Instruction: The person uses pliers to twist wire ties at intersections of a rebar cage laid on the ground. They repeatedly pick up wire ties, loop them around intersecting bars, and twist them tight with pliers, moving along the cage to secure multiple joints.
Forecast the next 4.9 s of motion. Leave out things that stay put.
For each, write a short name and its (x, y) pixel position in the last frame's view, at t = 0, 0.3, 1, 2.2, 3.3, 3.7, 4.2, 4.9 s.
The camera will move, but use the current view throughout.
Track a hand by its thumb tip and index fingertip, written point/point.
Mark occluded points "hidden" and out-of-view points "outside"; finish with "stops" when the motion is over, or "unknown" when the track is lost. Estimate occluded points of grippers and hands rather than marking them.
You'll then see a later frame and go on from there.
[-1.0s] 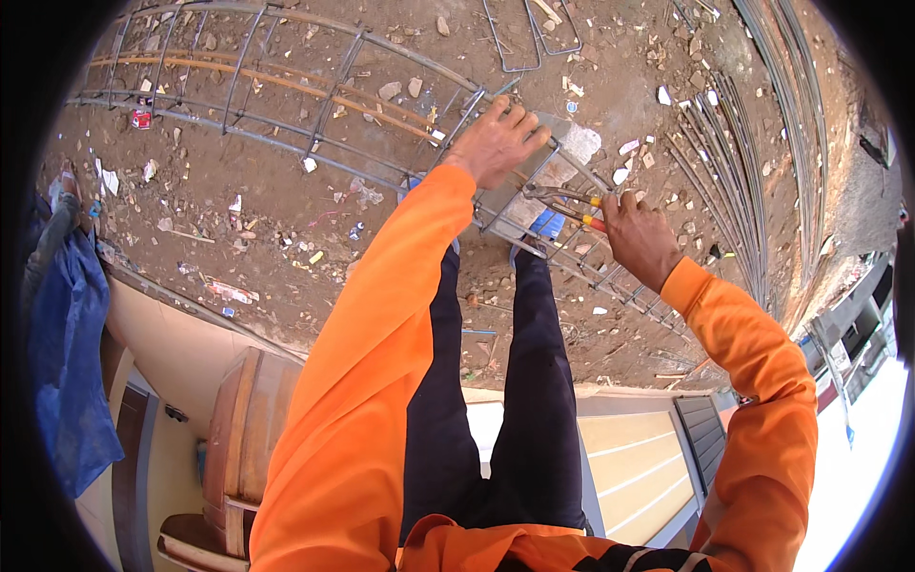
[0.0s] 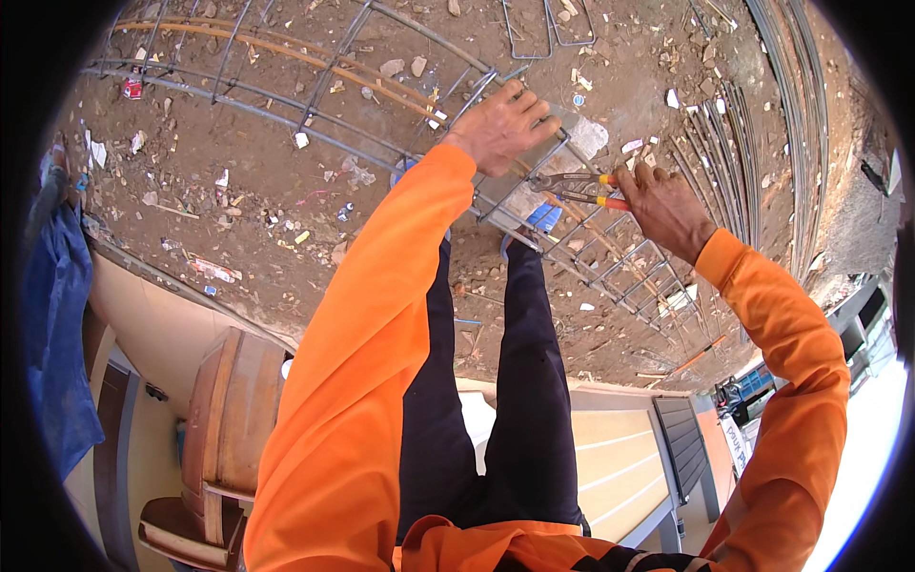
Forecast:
pliers with red and yellow handles: (583, 189) (576, 191) (518, 236) (495, 233) (496, 279) (524, 278) (506, 233) (574, 298)
left hand: (502, 144)/(555, 118) (497, 149)/(549, 119) (500, 187)/(514, 152) (515, 174)/(497, 165) (509, 175)/(495, 164) (519, 162)/(490, 159) (527, 157)/(493, 154) (536, 103)/(519, 126)
right hand: (633, 198)/(626, 169) (631, 205)/(622, 179) (513, 275)/(509, 264) (483, 290)/(488, 261) (496, 338)/(469, 306) (516, 308)/(520, 291) (496, 276)/(520, 275) (548, 371)/(527, 318)

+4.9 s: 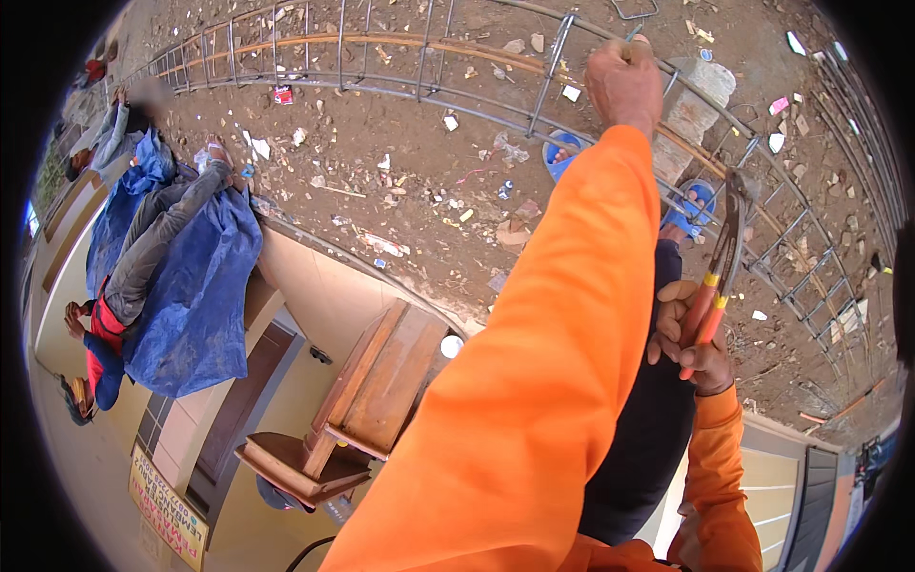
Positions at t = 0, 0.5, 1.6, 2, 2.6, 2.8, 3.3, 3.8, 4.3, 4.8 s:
pliers with red and yellow handles: (719, 265) (674, 194) (600, 251) (599, 245) (608, 256) (603, 256) (581, 236) (573, 236) (553, 201) (587, 246)
left hand: (639, 42)/(635, 72) (626, 101)/(632, 122) (622, 162)/(612, 151) (634, 163)/(620, 154) (582, 219)/(603, 234) (585, 210)/(584, 227) (629, 168)/(606, 163) (624, 168)/(609, 157) (630, 166)/(623, 161) (626, 166)/(621, 159)
right hand: (680, 355)/(666, 287) (649, 234)/(678, 225) (587, 279)/(581, 264) (573, 266)/(573, 240) (600, 290)/(618, 260) (582, 285)/(577, 282) (567, 263)/(554, 244) (553, 257)/(544, 246) (512, 193)/(510, 193) (585, 261)/(565, 269)

